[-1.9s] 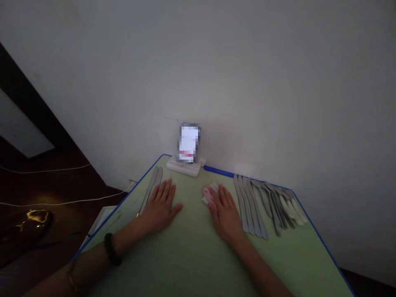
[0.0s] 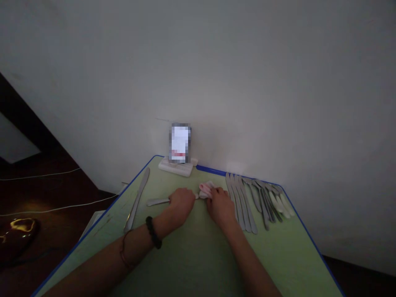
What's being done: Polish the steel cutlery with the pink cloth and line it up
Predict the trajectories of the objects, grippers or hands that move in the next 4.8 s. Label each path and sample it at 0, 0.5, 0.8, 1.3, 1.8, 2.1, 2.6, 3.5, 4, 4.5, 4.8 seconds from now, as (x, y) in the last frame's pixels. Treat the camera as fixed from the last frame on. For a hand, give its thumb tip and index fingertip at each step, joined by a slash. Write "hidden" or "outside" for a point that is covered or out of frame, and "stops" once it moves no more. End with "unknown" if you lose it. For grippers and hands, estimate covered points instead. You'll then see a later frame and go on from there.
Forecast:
pink and white cloth: (206, 191) (233, 184) (234, 166) (230, 157) (231, 158) (237, 154) (231, 157) (226, 154) (232, 148) (233, 152) (238, 152)
steel table knife: (175, 199) (197, 209) (196, 192) (204, 161) (216, 150) (222, 143) (222, 150) (227, 161) (228, 146) stops
left hand: (194, 202)/(193, 197) (194, 217)/(195, 211) (191, 199)/(190, 203) (202, 172)/(203, 176) (213, 161)/(212, 167) (218, 155)/(216, 164) (218, 161)/(216, 170) (219, 179)/(216, 182) (219, 163)/(214, 171) stops
right hand: (211, 196)/(211, 190) (235, 180)/(233, 186) (235, 166)/(234, 163) (228, 152)/(229, 144) (231, 150)/(230, 144) (239, 148)/(238, 146) (238, 147)/(233, 147) (230, 148)/(228, 150) (258, 142)/(240, 140) (247, 144)/(243, 147) (243, 148)/(243, 149)

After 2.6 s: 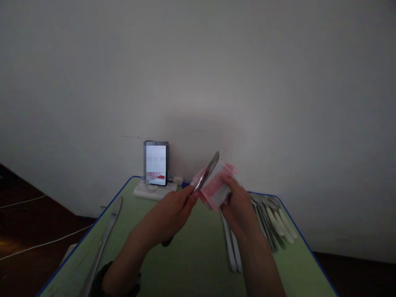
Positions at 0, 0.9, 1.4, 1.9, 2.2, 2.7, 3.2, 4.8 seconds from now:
pink and white cloth: (215, 184) (208, 181) (215, 175) (217, 178) (223, 177) (222, 181) (217, 184) (215, 183)
steel table knife: (196, 191) (206, 201) (203, 186) (203, 186) (206, 187) (205, 189) (209, 193) (214, 186)
left hand: (198, 194)/(196, 205) (200, 220)/(198, 221) (198, 200)/(191, 212) (198, 198)/(193, 209) (200, 199)/(194, 212) (201, 202)/(197, 213) (207, 208)/(208, 213) (201, 212)/(195, 226)
right hand: (222, 173)/(217, 171) (211, 176)/(211, 177) (247, 165)/(223, 166) (233, 168)/(228, 173) (229, 172)/(229, 174) (229, 166)/(221, 166) (227, 168)/(211, 172) (230, 167)/(209, 169)

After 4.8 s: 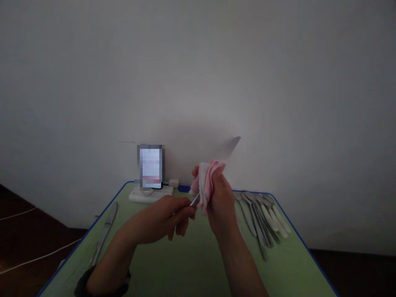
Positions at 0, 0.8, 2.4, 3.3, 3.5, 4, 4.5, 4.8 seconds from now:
steel table knife: (207, 185) (210, 188) (212, 179) (218, 178) (221, 175) (221, 174) (218, 175) (220, 172)
left hand: (195, 209)/(190, 223) (194, 215)/(187, 227) (197, 201)/(191, 219) (196, 202)/(191, 217) (196, 201)/(189, 217) (196, 200)/(190, 215) (199, 208)/(191, 216) (196, 197)/(181, 219)

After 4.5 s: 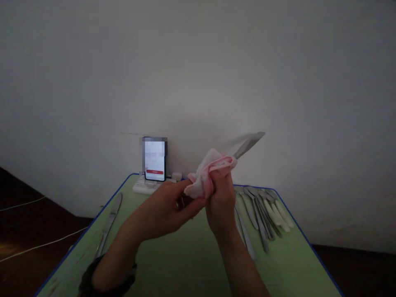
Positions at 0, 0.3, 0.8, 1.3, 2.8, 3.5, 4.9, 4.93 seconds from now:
pink and white cloth: (209, 172) (206, 169) (206, 167) (207, 166) (207, 166) (218, 164) (198, 173) (198, 173)
steel table knife: (223, 167) (226, 164) (221, 165) (224, 159) (213, 163) (222, 167) (200, 182) (200, 183)
left hand: (203, 200)/(195, 208) (200, 189)/(185, 210) (194, 183)/(183, 210) (197, 186)/(185, 211) (196, 192)/(188, 207) (197, 197)/(184, 217) (192, 214)/(189, 215) (191, 214)/(188, 215)
right hand: (211, 169)/(211, 164) (210, 169)/(210, 160) (203, 169)/(201, 166) (208, 166)/(200, 175) (208, 163)/(199, 167) (221, 159)/(211, 164) (198, 167)/(195, 173) (199, 168)/(195, 173)

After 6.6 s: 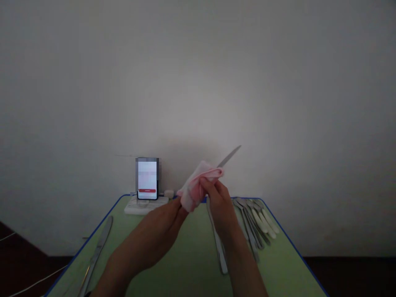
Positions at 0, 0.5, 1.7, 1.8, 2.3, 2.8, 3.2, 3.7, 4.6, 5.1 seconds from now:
pink and white cloth: (198, 183) (234, 173) (226, 175) (238, 177) (193, 185) (243, 180) (190, 188) (250, 180) (238, 181) (189, 188)
steel table knife: (205, 180) (213, 188) (209, 202) (212, 200) (199, 187) (212, 196) (198, 185) (214, 200) (208, 201) (196, 186)
left hand: (187, 203)/(192, 212) (187, 204)/(187, 207) (187, 228)/(168, 249) (184, 226)/(168, 246) (183, 223)/(170, 239) (179, 215)/(167, 231) (183, 218)/(173, 234) (169, 225)/(161, 242) (174, 223)/(165, 243) (178, 220)/(168, 237)
right hand: (201, 177)/(199, 186) (236, 165)/(221, 171) (231, 166)/(220, 173) (243, 163)/(235, 171) (195, 178)/(191, 192) (255, 168)/(241, 172) (197, 180)/(186, 192) (261, 167)/(245, 172) (244, 168)/(232, 174) (196, 180)/(186, 191)

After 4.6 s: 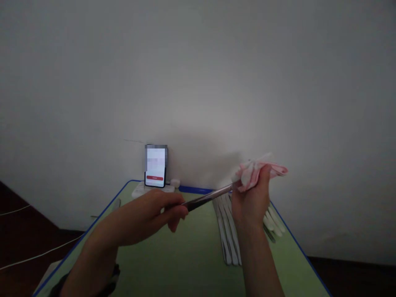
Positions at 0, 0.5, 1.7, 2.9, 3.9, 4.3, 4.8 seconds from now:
pink and white cloth: (257, 173) (203, 176) (200, 177) (212, 170) (206, 175) (237, 172) (208, 175)
steel table knife: (222, 191) (210, 175) (211, 171) (218, 173) (214, 173) (220, 188) (214, 176)
left hand: (187, 209)/(177, 227) (191, 206)/(180, 221) (191, 197)/(183, 204) (198, 198)/(189, 205) (200, 197)/(193, 214) (196, 208)/(184, 227) (198, 199)/(186, 214)
right hand: (265, 159)/(250, 165) (211, 168)/(199, 179) (205, 170)/(203, 167) (215, 164)/(204, 167) (213, 166)/(200, 174) (242, 159)/(229, 164) (218, 164)/(205, 172)

